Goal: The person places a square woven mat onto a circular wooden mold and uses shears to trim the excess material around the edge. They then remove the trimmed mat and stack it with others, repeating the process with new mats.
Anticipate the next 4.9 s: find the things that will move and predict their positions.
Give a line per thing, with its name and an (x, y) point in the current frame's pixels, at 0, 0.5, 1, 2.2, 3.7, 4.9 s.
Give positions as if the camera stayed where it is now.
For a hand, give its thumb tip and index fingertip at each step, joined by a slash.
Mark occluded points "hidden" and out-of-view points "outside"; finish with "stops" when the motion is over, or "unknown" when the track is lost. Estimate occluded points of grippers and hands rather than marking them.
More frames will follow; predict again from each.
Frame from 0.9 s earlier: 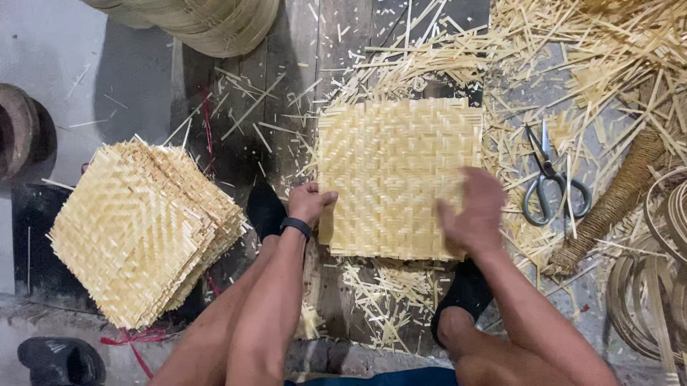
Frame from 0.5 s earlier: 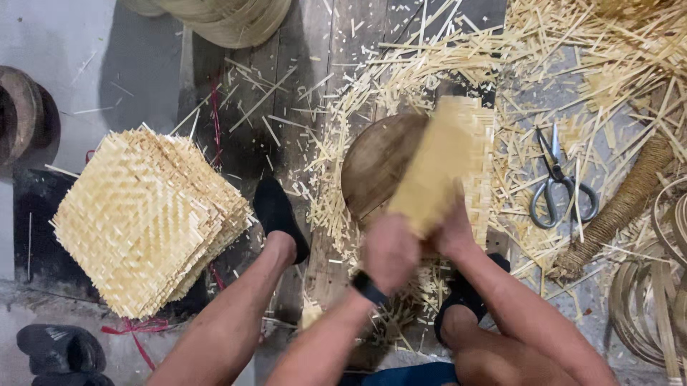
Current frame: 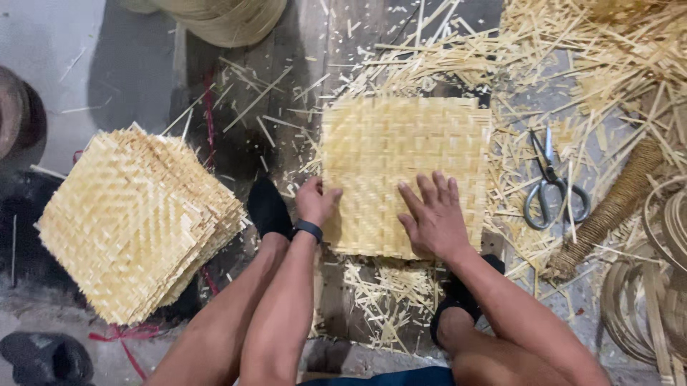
square woven bamboo mat: (406, 176) (386, 171) (406, 169) (406, 169) (406, 169) (419, 182)
thin bamboo hoop: hidden hidden outside (434, 142) (407, 174) (416, 189)
left hand: (339, 189)/(325, 181) (330, 181)/(315, 176) (362, 165)/(317, 135) (320, 154)/(329, 147) (341, 178)/(335, 178) (411, 118)/(411, 112)
right hand: (401, 215)/(403, 183) (597, 208)/(637, 196) outside (529, 178)/(538, 158) (473, 180)/(480, 176) (378, 233)/(381, 203)

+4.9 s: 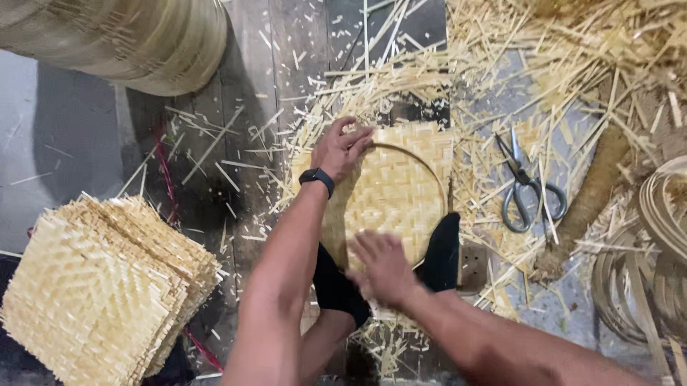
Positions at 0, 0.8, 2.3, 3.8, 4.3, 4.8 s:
square woven bamboo mat: (386, 204) (378, 218) (369, 195) (397, 221) (391, 227) (394, 195)
round wooden mold: hidden hidden hidden (390, 223) (386, 228) (389, 197)
thin bamboo hoop: (386, 209) (378, 219) (369, 195) (390, 224) (388, 227) (390, 196)
metal shears: (526, 184) (526, 184) (526, 184) (526, 184) (520, 174) (513, 202)
left hand: (366, 141)/(366, 133) (368, 142)/(352, 158) (287, 199)/(277, 195) (362, 241)/(342, 204) (425, 219)/(381, 189) (427, 217)/(411, 177)
right hand: (352, 264)/(350, 232) (415, 153)/(415, 171) (485, 237)/(494, 231) (400, 222)/(397, 190) (506, 198)/(534, 183) (516, 222)/(507, 219)

